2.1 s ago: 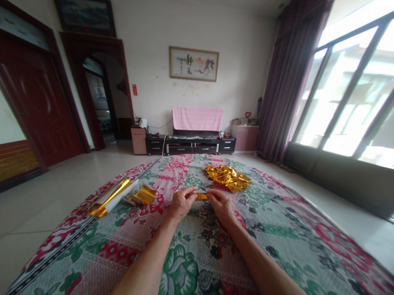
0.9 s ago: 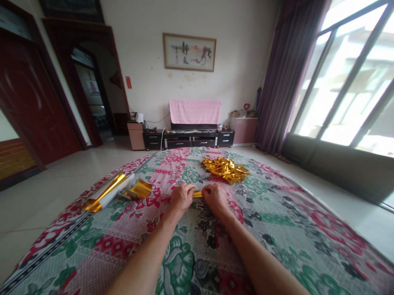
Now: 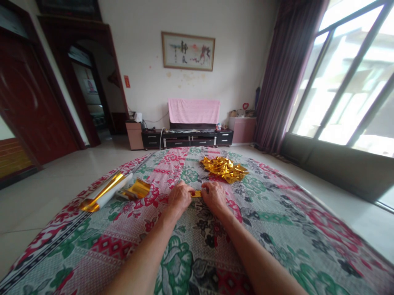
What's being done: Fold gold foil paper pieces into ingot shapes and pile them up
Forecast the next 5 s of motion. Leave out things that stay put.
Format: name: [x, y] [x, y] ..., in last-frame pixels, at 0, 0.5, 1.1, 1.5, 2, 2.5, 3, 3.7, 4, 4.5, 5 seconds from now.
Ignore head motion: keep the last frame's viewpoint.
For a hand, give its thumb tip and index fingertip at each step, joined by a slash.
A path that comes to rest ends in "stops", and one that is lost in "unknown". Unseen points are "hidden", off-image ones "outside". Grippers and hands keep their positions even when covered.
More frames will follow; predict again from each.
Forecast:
gold foil paper piece: [196, 193] [197, 193] [196, 194] [196, 194] [196, 193] [196, 195] [197, 194] [198, 193] [198, 188] [198, 183] [197, 182]

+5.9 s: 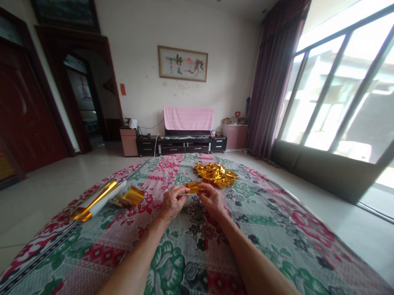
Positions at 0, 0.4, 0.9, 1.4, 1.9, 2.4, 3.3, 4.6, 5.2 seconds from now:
left hand: [186, 196]/[190, 190] [189, 195]/[190, 192] [189, 194]/[191, 193] [187, 193]/[189, 193] [187, 192]/[188, 190] [187, 193]/[187, 191] [187, 188]/[181, 178] [189, 190]/[188, 183] [187, 191]/[187, 184]
right hand: [199, 193]/[196, 188] [199, 194]/[196, 188] [198, 194]/[196, 189] [198, 193]/[196, 193] [197, 193]/[196, 195] [197, 193]/[197, 192] [194, 193]/[197, 191] [196, 191]/[192, 195] [194, 192]/[191, 196]

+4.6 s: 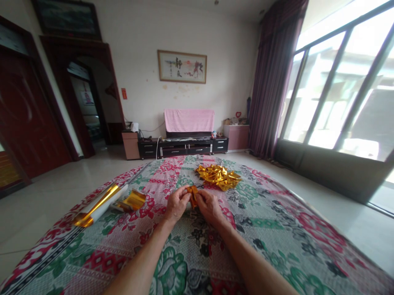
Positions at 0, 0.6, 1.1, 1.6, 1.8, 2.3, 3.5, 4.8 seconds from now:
left hand: [190, 193]/[190, 186] [188, 194]/[188, 186] [189, 195]/[190, 187] [190, 195]/[190, 187] [191, 194]/[190, 188] [189, 193]/[191, 193] [188, 192]/[188, 194] [184, 191]/[185, 193]
right hand: [197, 194]/[194, 198] [196, 195]/[193, 199] [194, 199]/[192, 197] [193, 201]/[192, 196] stops

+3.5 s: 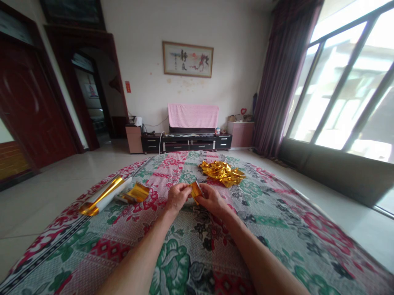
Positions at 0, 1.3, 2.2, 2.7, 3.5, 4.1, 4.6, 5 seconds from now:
right hand: [197, 197]/[194, 187] [199, 197]/[197, 187] [195, 198]/[195, 195] [196, 199]/[194, 193] [195, 199]/[190, 196] stops

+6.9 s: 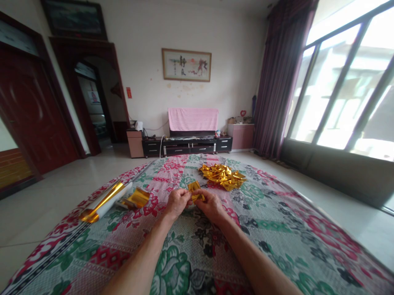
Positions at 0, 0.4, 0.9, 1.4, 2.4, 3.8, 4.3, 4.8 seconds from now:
gold foil paper piece: [195, 191] [197, 190] [196, 190] [196, 190] [201, 196] [199, 195] stops
left hand: [192, 193]/[192, 197] [195, 192]/[194, 195] [195, 194]/[194, 198] [195, 195]/[193, 199] [196, 200]/[197, 204] [196, 196]/[195, 199] [194, 196]/[196, 197] [193, 193]/[195, 197]
right hand: [197, 201]/[193, 196] [198, 200]/[195, 192] [199, 199]/[195, 192] [198, 198]/[195, 193] [199, 195]/[201, 183] [200, 192]/[200, 184] [198, 196]/[198, 186] [198, 195]/[199, 186]

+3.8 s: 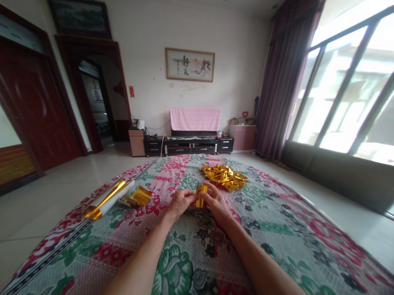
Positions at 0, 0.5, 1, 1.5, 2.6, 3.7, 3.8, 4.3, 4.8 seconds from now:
gold foil paper piece: [201, 195] [200, 195] [200, 196] [199, 198] [201, 199] [197, 199] [197, 200] stops
left hand: [198, 196]/[197, 199] [197, 196]/[198, 197] [195, 193]/[197, 197] [196, 192]/[195, 196] [196, 193]/[195, 192] [194, 193]/[194, 192] [196, 194]/[195, 192] stops
right hand: [202, 192]/[202, 184] [201, 196]/[200, 186] [200, 195]/[201, 186] [200, 194]/[197, 193] [197, 199]/[198, 193] [201, 194]/[203, 193] [201, 195]/[203, 194] [195, 200]/[197, 198] [197, 197]/[198, 193]

